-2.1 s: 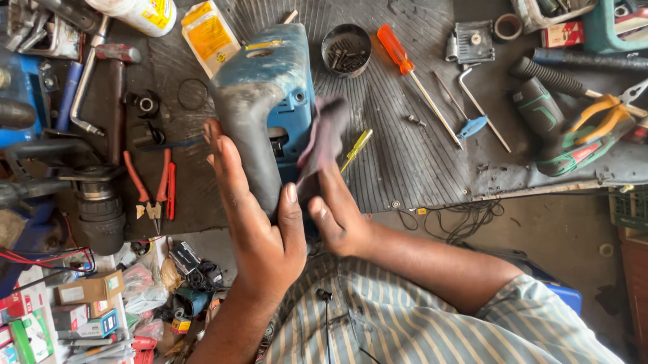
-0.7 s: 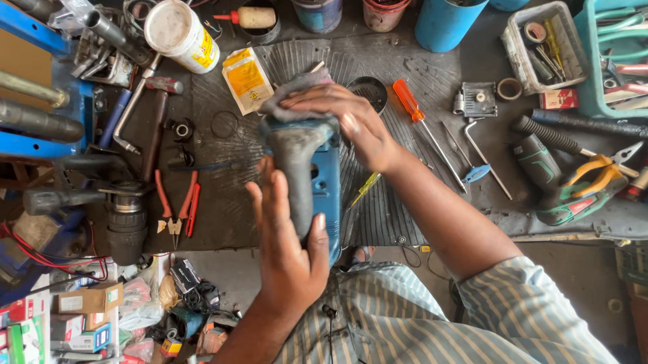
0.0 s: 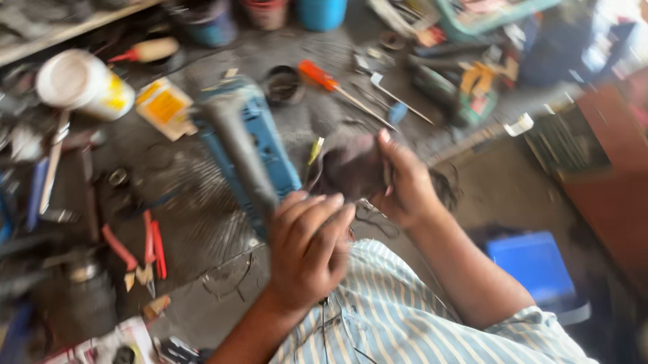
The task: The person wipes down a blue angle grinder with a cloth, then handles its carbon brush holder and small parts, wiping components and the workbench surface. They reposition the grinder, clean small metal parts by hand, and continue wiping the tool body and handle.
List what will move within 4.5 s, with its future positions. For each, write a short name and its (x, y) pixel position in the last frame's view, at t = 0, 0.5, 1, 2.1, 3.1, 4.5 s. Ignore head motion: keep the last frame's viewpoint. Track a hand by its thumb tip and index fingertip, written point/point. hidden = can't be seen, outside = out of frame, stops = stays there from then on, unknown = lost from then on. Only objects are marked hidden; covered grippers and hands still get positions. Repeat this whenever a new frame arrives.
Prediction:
dirty dark pink rag: (349, 164) (362, 254) (446, 288) (626, 248) (615, 96) (475, 270)
pink and white striped cloth: hidden hidden hidden hidden outside (570, 162)
left hand: (352, 219)/(346, 190) (377, 285)/(379, 273) (501, 307)/(501, 307) outside outside (492, 269)/(479, 268)
right hand: (385, 134)/(358, 152) (406, 309)/(432, 274) (511, 287)/(590, 306) outside outside (554, 174)/(557, 168)

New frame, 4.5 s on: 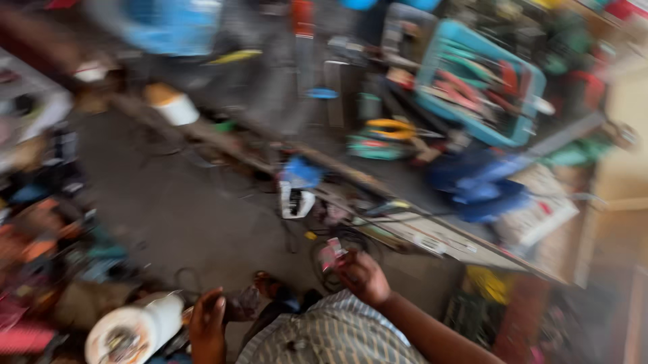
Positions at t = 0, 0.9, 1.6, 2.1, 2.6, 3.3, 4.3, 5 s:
blue power tool with grey handle: (167, 22) (167, 22) (167, 22) (251, 61) (245, 70) (222, 50) (203, 27) (192, 13)
dirty dark pink rag: (238, 303) (116, 15) (122, 15) stops
pink and white striped cloth: (332, 255) (113, 98) outside outside outside outside outside outside
left hand: (221, 292)/(220, 283) outside outside (109, 10)/outside outside (112, 33)/(131, 9) (109, 10)/outside outside
right hand: (338, 274)/(341, 269) (181, 113)/(174, 90) (76, 16)/outside outside outside outside (159, 61)/(147, 38) (129, 82)/(137, 32)

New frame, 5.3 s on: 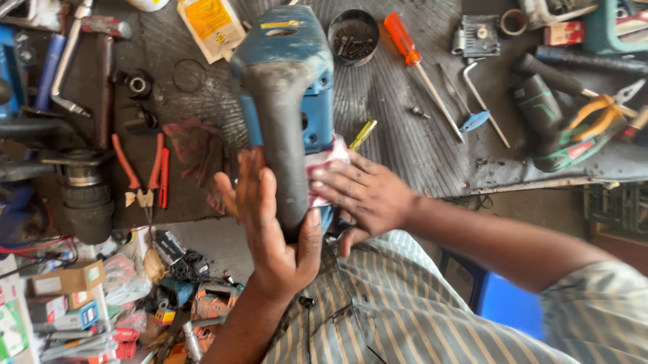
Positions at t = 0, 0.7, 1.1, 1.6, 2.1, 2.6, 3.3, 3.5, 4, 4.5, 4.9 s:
blue power tool with grey handle: (287, 111) (281, 107) (288, 117) (292, 134) stops
pink and white striped cloth: (328, 167) (314, 161) (348, 177) (357, 202) (377, 216) (343, 248) (334, 245) (423, 230) (403, 229) (364, 193) (376, 183)
black vented plastic cover: (479, 36) (479, 36) (479, 36) (479, 36) (479, 36) (484, 24) (443, 223) (440, 230) (435, 243) (471, 203) (505, 166)
left hand: (315, 212)/(264, 170) (304, 207)/(252, 167) (309, 211)/(258, 170) (305, 217)/(283, 212) (385, 259)/(390, 245) (343, 293)/(342, 254) (392, 308)/(394, 259) (421, 297)/(430, 243) (400, 262)/(402, 250) outside outside
right hand: (341, 260)/(316, 182) (346, 218)/(332, 143) (347, 250)/(327, 193) (372, 239)/(363, 224) (470, 103)/(470, 98) (492, 56)/(474, 3) (498, 208)/(422, 190) (444, 229)/(412, 204) (416, 243)/(410, 232) (403, 245)/(389, 219) (412, 190)/(383, 173)

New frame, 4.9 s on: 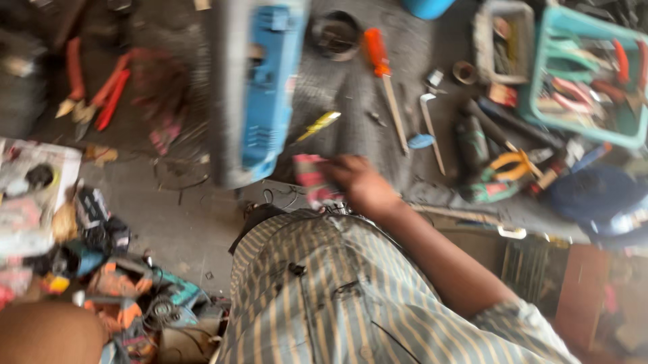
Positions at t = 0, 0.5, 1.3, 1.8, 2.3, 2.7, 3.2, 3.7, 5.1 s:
pink and white striped cloth: (316, 179) (438, 126) (431, 136) stops
black vented plastic cover: (419, 184) (462, 148) (302, 220) (295, 238) (364, 226) (426, 242) (443, 249) (442, 249) (421, 239)
blue toothbrush: hidden hidden hidden outside (332, 251) (392, 232) (423, 239) (424, 243) (402, 235)
left hand: (162, 276)/(156, 245) outside (120, 64)/(110, 64) (66, 2)/outside (292, 247)/(292, 228) (353, 229)/(338, 213) (381, 233)/(365, 221) (388, 236)/(372, 225) (366, 224)/(343, 222)
right hand: (342, 187)/(320, 163) (442, 146)/(475, 123) (348, 206)/(297, 186) (344, 223)/(281, 199) (416, 213)/(345, 189) (477, 240)/(394, 211) (489, 247)/(406, 219) (486, 242)/(407, 215) (463, 230)/(394, 202)

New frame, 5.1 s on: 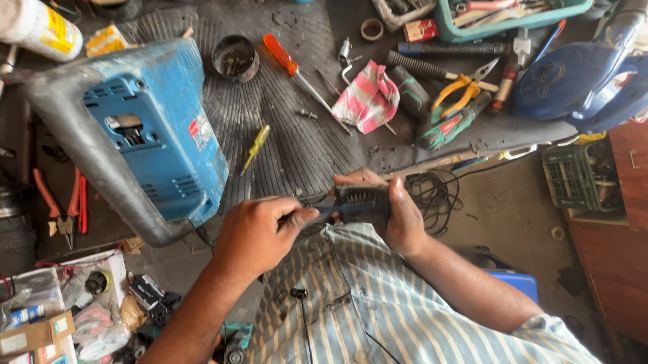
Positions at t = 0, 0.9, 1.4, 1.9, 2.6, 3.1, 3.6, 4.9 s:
black vented plastic cover: (362, 204) (356, 210) (359, 204) (361, 208) (369, 208) (368, 200) (376, 192) (375, 195)
blue toothbrush: (332, 209) (323, 209) (326, 207) (329, 212) (286, 212) (330, 218) (307, 226) (333, 207)
left hand: (313, 212)/(296, 218) (306, 207)/(287, 214) (309, 208)/(295, 213) (310, 210)/(290, 221) (280, 214)/(280, 218) (315, 220)/(308, 220) (300, 211)/(295, 210) (339, 202)/(310, 200)
right hand: (399, 178)/(335, 179) (389, 183)/(328, 184) (392, 177)/(332, 179) (394, 178)/(334, 183) (406, 172)/(338, 183) (406, 167)/(339, 175) (413, 165)/(352, 156) (414, 175)/(357, 159)

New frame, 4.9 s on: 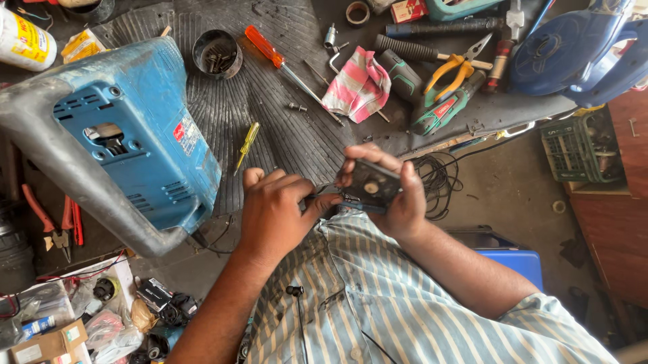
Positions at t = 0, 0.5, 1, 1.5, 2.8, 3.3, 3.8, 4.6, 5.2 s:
black vented plastic cover: (372, 186) (374, 180) (371, 180) (366, 175) (374, 172) (378, 169) (380, 154) (370, 153) (415, 154)
blue toothbrush: (329, 201) (328, 195) (339, 193) (312, 169) (336, 171) (347, 151) (343, 158) (307, 157) (288, 156)
left hand: (335, 195)/(305, 196) (338, 195)/(303, 193) (349, 193)/(306, 124) (334, 177)/(284, 111) (337, 166)/(284, 105) (351, 149)/(296, 82) (343, 156)/(296, 102) (330, 157)/(279, 105) (308, 147)/(271, 122)
right hand: (410, 162)/(350, 150) (417, 146)/(354, 140) (414, 136)/(345, 140) (393, 130)/(338, 145) (402, 131)/(350, 135) (413, 140)/(366, 129) (418, 125)/(365, 118) (394, 124)/(348, 121) (441, 128)/(400, 119)

